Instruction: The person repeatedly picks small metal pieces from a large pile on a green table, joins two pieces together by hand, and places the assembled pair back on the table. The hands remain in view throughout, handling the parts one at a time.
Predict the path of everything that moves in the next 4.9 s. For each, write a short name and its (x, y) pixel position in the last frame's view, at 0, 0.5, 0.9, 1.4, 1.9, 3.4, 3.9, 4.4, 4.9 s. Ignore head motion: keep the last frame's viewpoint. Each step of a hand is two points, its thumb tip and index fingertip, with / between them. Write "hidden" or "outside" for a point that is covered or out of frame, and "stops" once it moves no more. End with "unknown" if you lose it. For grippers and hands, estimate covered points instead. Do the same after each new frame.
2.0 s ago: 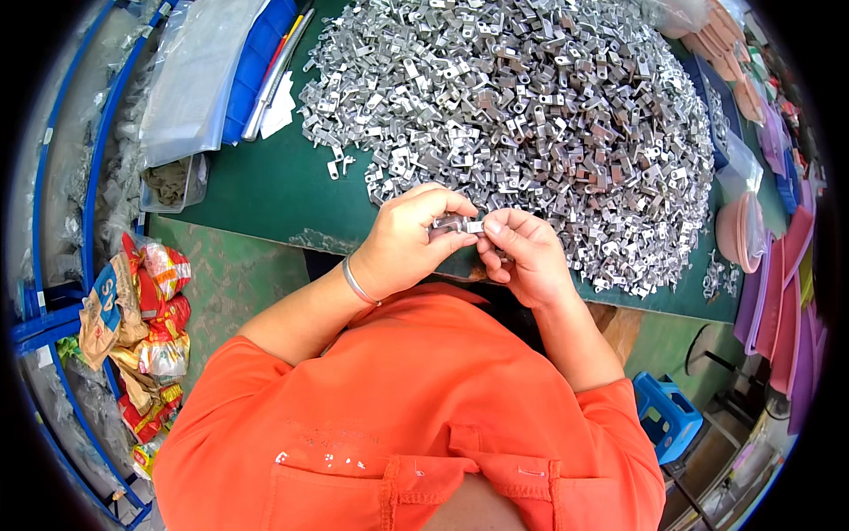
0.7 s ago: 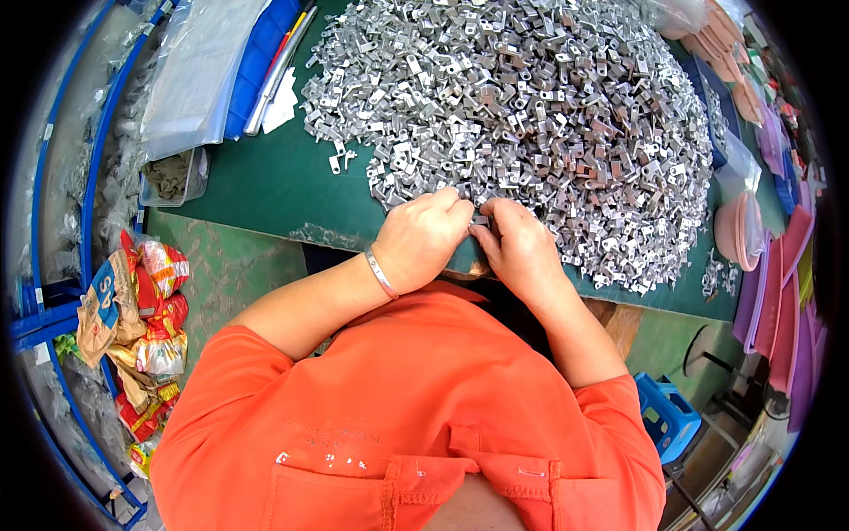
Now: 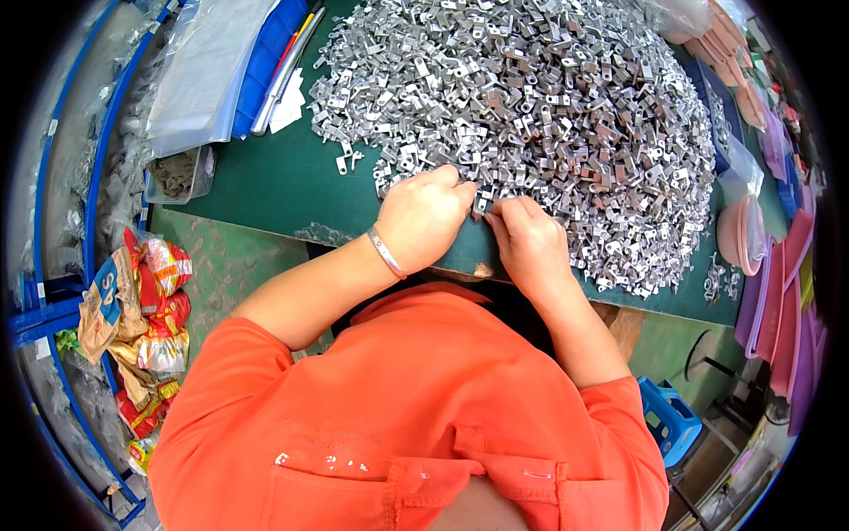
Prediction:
handful of silver metal brackets: hidden (472, 207) (393, 180) (434, 208) (447, 205) (396, 215) (388, 214) (431, 270) hidden
small bunch of silver metal brackets: hidden (543, 246) (538, 243) (530, 239) (523, 236) hidden hidden hidden hidden
left hand: (461, 208)/(467, 192) (468, 211)/(468, 196) (427, 184)/(425, 184) (444, 213)/(434, 199) (444, 211)/(442, 200) (404, 182)/(416, 178) (388, 176)/(407, 186) (434, 244)/(445, 243) (431, 295)/(431, 294)
right hand: (494, 217)/(496, 209) (516, 247)/(521, 237) (478, 226)/(488, 213) (469, 203)/(465, 187) (515, 208)/(508, 215) (449, 202)/(456, 188) (451, 203)/(457, 200) (453, 314)/(454, 311) (445, 294)/(441, 281)

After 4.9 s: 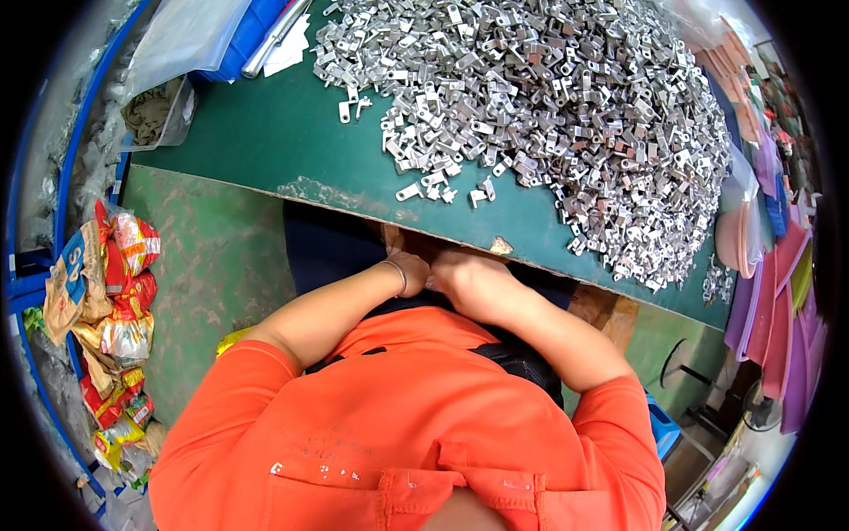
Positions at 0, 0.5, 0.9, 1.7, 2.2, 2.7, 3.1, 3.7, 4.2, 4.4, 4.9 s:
left hand: (417, 283)/(417, 283) (444, 296)/(453, 287) (411, 209)/(408, 200) (421, 204)/(424, 198) (412, 251)/(417, 252) (422, 228)/(458, 230) (440, 211)/(461, 214) (436, 204)/(440, 185) (443, 212)/(449, 198) (447, 207)/(450, 195) (491, 270)/(504, 270)
right hand: (442, 278)/(438, 263) (499, 221)/(501, 204) (501, 228)/(499, 210) (475, 202)/(472, 187) (530, 217)/(520, 204) (445, 250)/(430, 224) (428, 209)/(399, 176) (533, 220)/(533, 208) (518, 215)/(524, 205) (513, 263)/(520, 243) (510, 249)/(518, 243)

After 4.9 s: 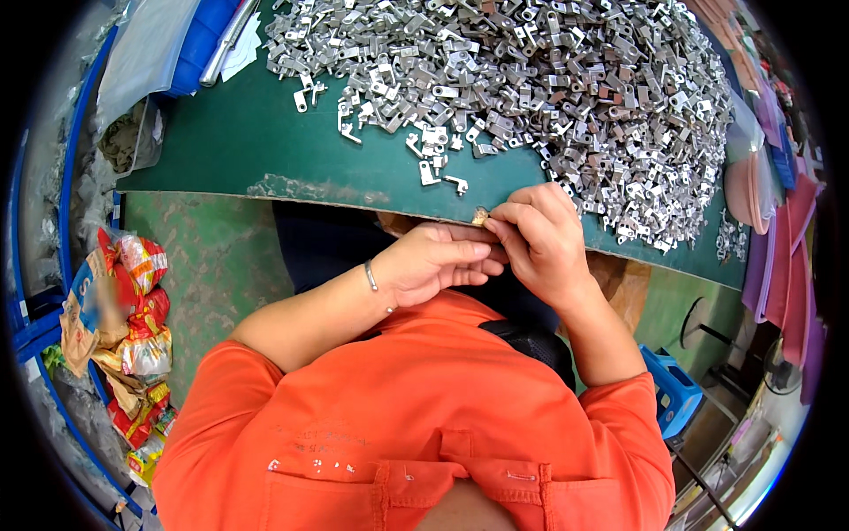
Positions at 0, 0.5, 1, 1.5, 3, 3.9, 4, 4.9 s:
handful of silver metal brackets: hidden hidden hidden hidden hidden (381, 184) (360, 166) (387, 171)
small silver metal bracket: (456, 183) (456, 183) (456, 183) (456, 183) (487, 202) hidden hidden hidden
left hand: (481, 245)/(496, 243) (472, 231)/(494, 230) (454, 248)/(491, 222) (478, 233)/(495, 221) (340, 240)/(336, 241) (374, 157)/(381, 167) (395, 159)/(391, 157) (410, 170)/(404, 152)
right hand: (498, 220)/(505, 213) (500, 244)/(496, 222) (523, 226)/(523, 216) (507, 246)/(505, 229) (496, 198)/(508, 175) (484, 156)/(486, 158) (455, 157)/(463, 146) (449, 161)/(468, 161)

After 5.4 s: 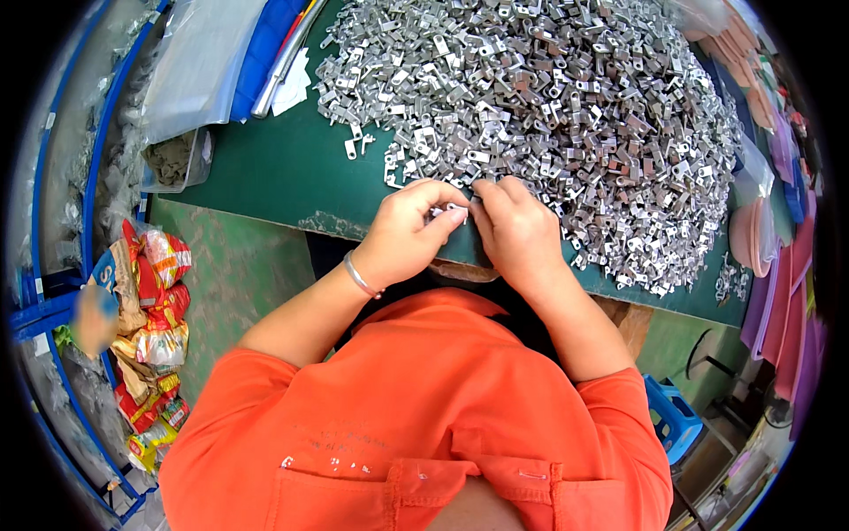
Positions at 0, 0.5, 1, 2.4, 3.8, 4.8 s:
handful of silver metal brackets: (440, 211) (441, 216) (441, 222) hidden (425, 226) hidden
left hand: (461, 212)/(466, 200) (458, 200)/(461, 193) (461, 190)/(466, 195) (464, 211)/(467, 202) (426, 190)/(450, 199) (455, 219)/(484, 231)
right hand: (477, 204)/(481, 192) (548, 211)/(547, 205) (543, 212)/(541, 213) (521, 208)/(519, 194) (538, 212)/(536, 206) (484, 215)/(480, 194)

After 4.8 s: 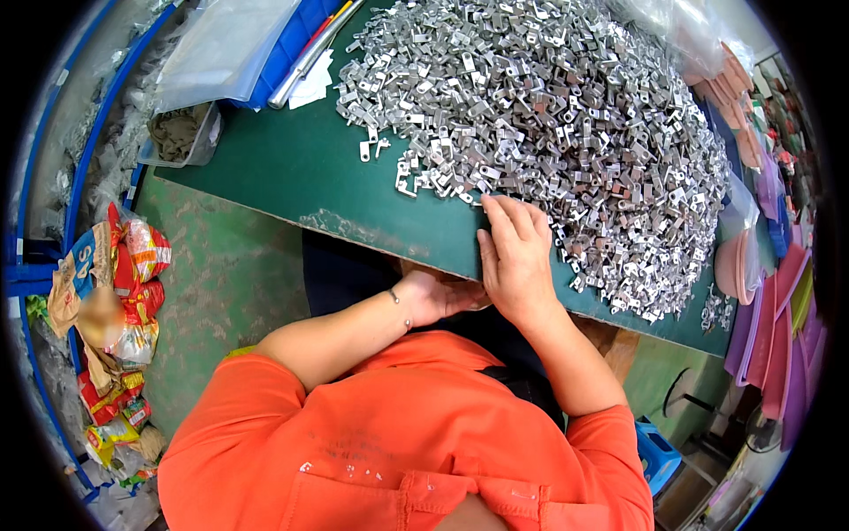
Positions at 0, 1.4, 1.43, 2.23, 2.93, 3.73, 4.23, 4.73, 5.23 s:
small silver metal bracket: hidden (435, 258) (435, 258) (472, 296) hidden hidden hidden hidden hidden
small silver metal bracket: hidden hidden hidden hidden hidden (463, 262) (479, 273) (472, 293) hidden
small silver metal bracket: hidden hidden hidden hidden hidden hidden (514, 266) (513, 283) (573, 282)
left hand: (452, 239)/(479, 255) (446, 270)/(439, 240) (444, 270)/(437, 242) (460, 302)/(469, 277) (472, 267)/(471, 254) (459, 266)/(468, 252) (465, 278)/(474, 267) (461, 295)/(472, 283) (480, 274)/(481, 265)
right hand: (487, 232)/(487, 210) (496, 272)/(510, 254) (498, 270)/(511, 253) (511, 294)/(515, 286) (518, 274)/(526, 265) (524, 258)/(530, 245) (512, 276)/(518, 260) (501, 298)/(504, 274) (581, 277)/(576, 263)

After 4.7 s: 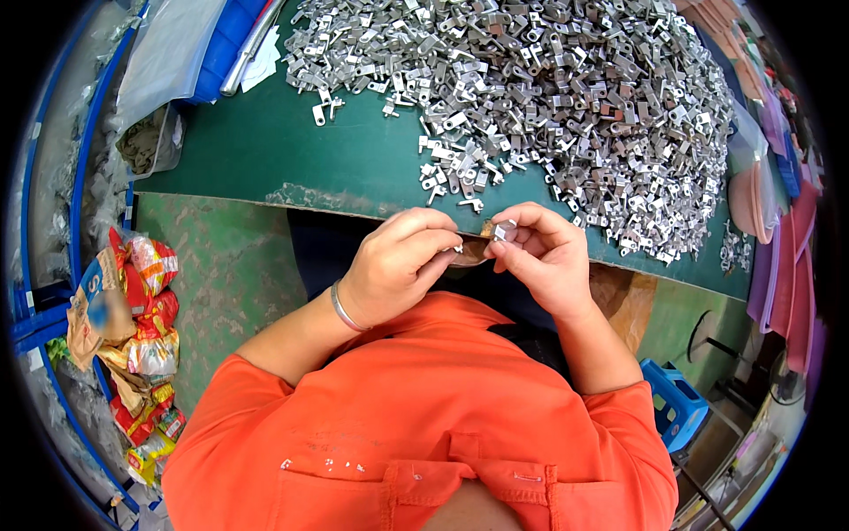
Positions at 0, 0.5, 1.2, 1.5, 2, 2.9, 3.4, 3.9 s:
small silver metal bracket: (503, 231) (569, 223) hidden hidden hidden hidden hidden hidden
small silver metal bracket: hidden hidden hidden hidden hidden (511, 179) (498, 244) hidden
left hand: (447, 250)/(455, 236) (465, 225)/(463, 215) (455, 220)/(453, 180) (447, 241)/(442, 206) (480, 217)/(487, 192) (453, 238)/(458, 225) (457, 207)/(463, 186) (456, 209)/(456, 190)
right hand: (492, 250)/(491, 222) (577, 215)/(571, 200) (580, 153)/(566, 130) (508, 215)/(488, 190) (514, 213)/(523, 199) (519, 192)/(523, 179) (507, 251)/(501, 246) (499, 214)/(509, 198)

